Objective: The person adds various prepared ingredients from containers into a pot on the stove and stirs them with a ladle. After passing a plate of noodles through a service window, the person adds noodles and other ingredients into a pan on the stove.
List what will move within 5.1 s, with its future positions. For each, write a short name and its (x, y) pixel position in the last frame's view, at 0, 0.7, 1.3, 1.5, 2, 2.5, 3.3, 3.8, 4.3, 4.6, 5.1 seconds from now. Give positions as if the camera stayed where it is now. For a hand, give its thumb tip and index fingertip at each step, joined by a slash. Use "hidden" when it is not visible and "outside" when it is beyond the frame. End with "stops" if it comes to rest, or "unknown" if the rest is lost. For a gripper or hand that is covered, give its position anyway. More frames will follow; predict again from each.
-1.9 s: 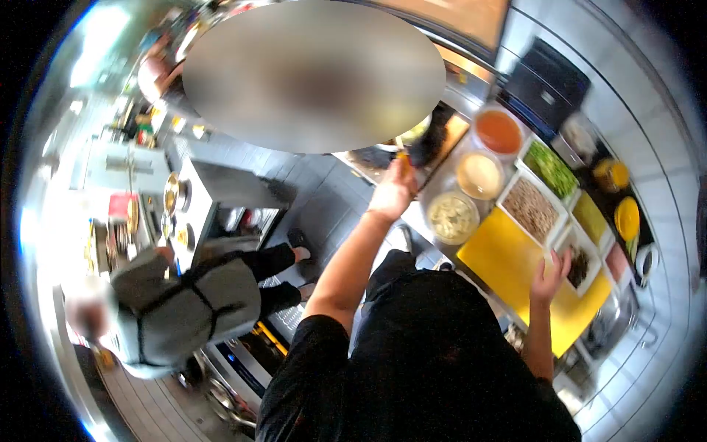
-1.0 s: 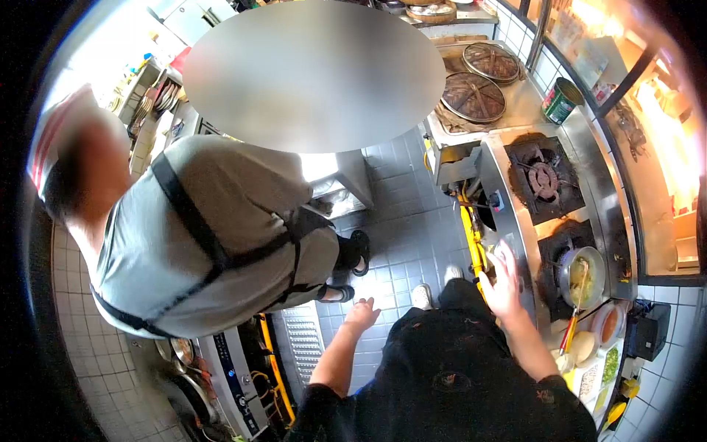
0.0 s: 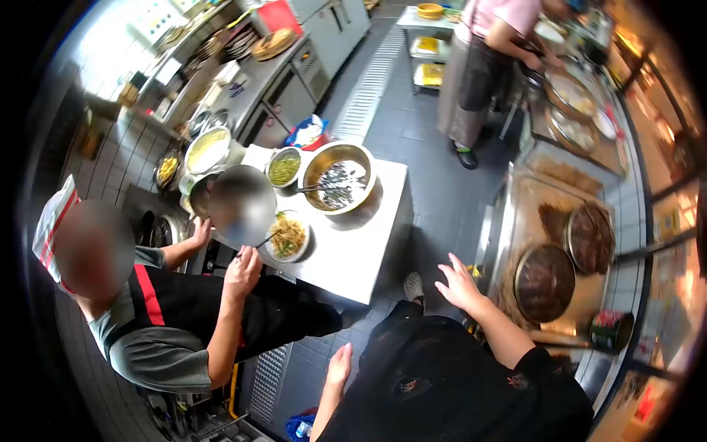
left hand: (351, 345)/(354, 349) (402, 153)/(401, 150) (407, 82)/(404, 85) (380, 71)/(377, 76) (310, 57)/(307, 61) (323, 98)/(325, 106) (315, 73)/(317, 77) (311, 81)/(313, 86) (308, 101)/(309, 107) (290, 119)/(294, 123) (293, 112)/(298, 116)
right hand: (439, 284)/(442, 264) (449, 155)/(446, 142) (440, 84)/(437, 77) (420, 73)/(418, 68) (357, 44)/(355, 40) (307, 30)/(302, 27) (286, 32)/(282, 32) (266, 30)/(268, 30) (193, 55)/(194, 56) (183, 67)/(184, 67) (182, 71)/(183, 72)

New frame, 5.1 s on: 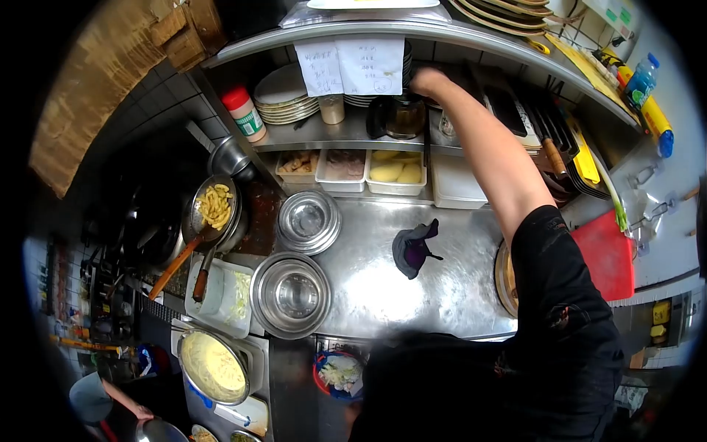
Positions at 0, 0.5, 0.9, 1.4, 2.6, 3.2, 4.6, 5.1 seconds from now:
left hand: (362, 398)/(359, 402) (377, 406)/(374, 411) (377, 408)/(374, 410) (385, 413)/(383, 415) outside outside outside outside
right hand: (410, 86)/(414, 85) (405, 81)/(412, 81) (419, 60)/(421, 66) (460, 75)/(463, 61) outside outside/(377, 441) (215, 430)/(214, 425) (212, 428)/(209, 421)

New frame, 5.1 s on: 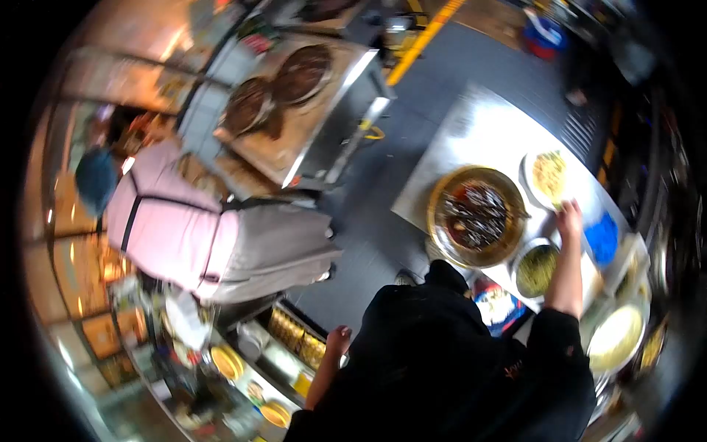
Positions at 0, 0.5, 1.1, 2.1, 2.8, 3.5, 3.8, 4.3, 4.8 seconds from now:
plate of noodles: (549, 177) (528, 131) (310, 66) (194, 100) (167, 113) (147, 138) (141, 140) (127, 136) (127, 136)
sliding glass window pane: hidden hidden (141, 129) (141, 129) (132, 130) (116, 168) (113, 170) (108, 167) (106, 158)
left hand: (350, 328)/(348, 328) (340, 312)/(338, 313) (323, 299)/(324, 303) (214, 163)/(207, 162) (147, 120)/(143, 114) (132, 163)/(129, 159) (132, 166)/(127, 163) (130, 164)/(126, 162) (136, 142)/(132, 140)
right hand: (562, 200)/(565, 194) (553, 161)/(553, 151) (351, 67)/(351, 60) (215, 86)/(215, 87) (194, 101)/(193, 100) (169, 126)/(169, 126) (162, 129)/(161, 129) (152, 127)/(156, 123) (196, 137)/(198, 129)

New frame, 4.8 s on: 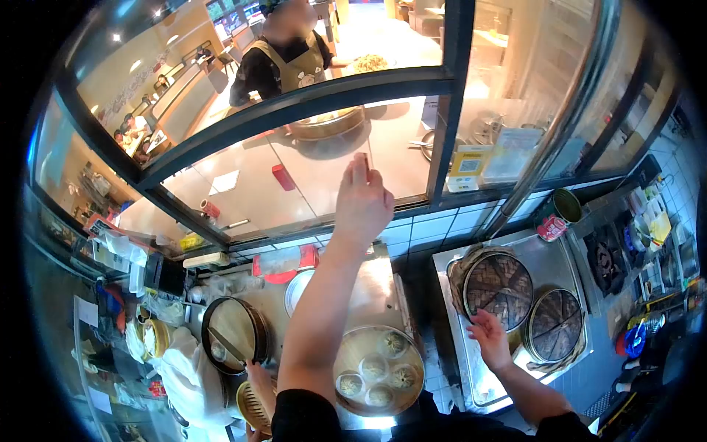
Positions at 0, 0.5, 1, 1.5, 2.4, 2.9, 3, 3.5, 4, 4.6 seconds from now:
sliding glass window pane: (325, 171) (442, 178) (622, 315) (622, 315) hidden hidden hidden hidden hidden hidden
left hand: (382, 189)/(375, 169) (464, 186)/(455, 170) (528, 400)/(535, 387) (586, 419)/(589, 411) (647, 349)/(647, 346) (659, 320)/(660, 315) (667, 301)/(667, 294) (663, 253)/(662, 241) (667, 252)/(667, 248) (672, 255)/(673, 251)
right hand: (475, 330)/(479, 312) (530, 380)/(539, 364) (583, 412)/(593, 401) (605, 426)/(614, 420) (646, 385)/(646, 386) (646, 371)/(641, 376) (652, 368)/(648, 373) (661, 350)/(660, 350) (664, 318)/(664, 322) (664, 292)/(664, 292)

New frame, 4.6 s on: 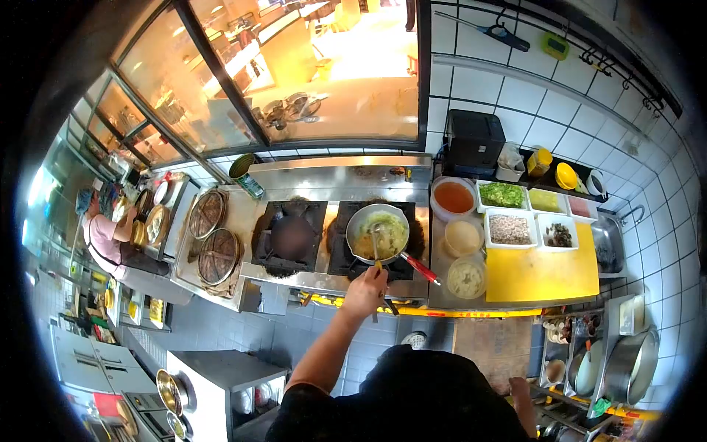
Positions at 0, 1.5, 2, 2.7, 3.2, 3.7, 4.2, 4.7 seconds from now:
left hand: (383, 288)/(382, 281) (397, 290)/(396, 286) (387, 285)/(386, 274) (387, 291)/(385, 284) (387, 282)/(387, 273) (428, 270)/(411, 262) (435, 272)/(415, 263) (437, 272)/(414, 262)
right hand: (509, 385)/(511, 385) (500, 395)/(503, 386) (499, 394)/(503, 387) (497, 394)/(501, 392) (504, 395)/(507, 386) (502, 393)/(505, 388) (494, 409)/(498, 394) (497, 391)/(499, 395)

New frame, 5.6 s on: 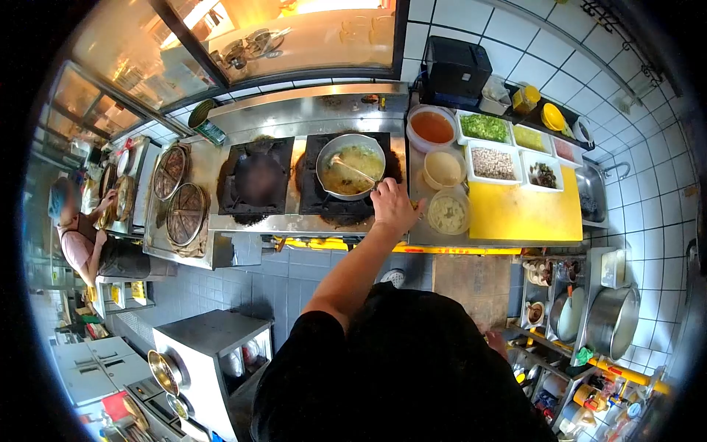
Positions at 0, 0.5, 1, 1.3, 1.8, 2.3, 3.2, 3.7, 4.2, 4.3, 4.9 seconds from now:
small clay pot with handle: (536, 313) (536, 313) (536, 313) (536, 313) (536, 313) (533, 306) (517, 355) (551, 362) (546, 233) (538, 226) (533, 215)
left hand: (422, 202)/(398, 191) (456, 218)/(447, 187) (543, 268)/(553, 249) (554, 238)/(562, 219) (550, 239)/(562, 219) (557, 243)/(559, 214) (552, 238)/(561, 222) (568, 260)/(569, 245) (470, 272)/(473, 260) (451, 270)/(453, 255) (401, 297)/(397, 288)
right hand: (481, 340)/(484, 332) (475, 343)/(475, 344) (471, 366)/(467, 368) (505, 355)/(500, 357) (515, 317)/(514, 318) (525, 305)/(527, 305) (508, 351)/(506, 351) (538, 370)/(534, 371) (523, 248)/(528, 242) (517, 238)/(521, 234) (518, 223)/(519, 216)

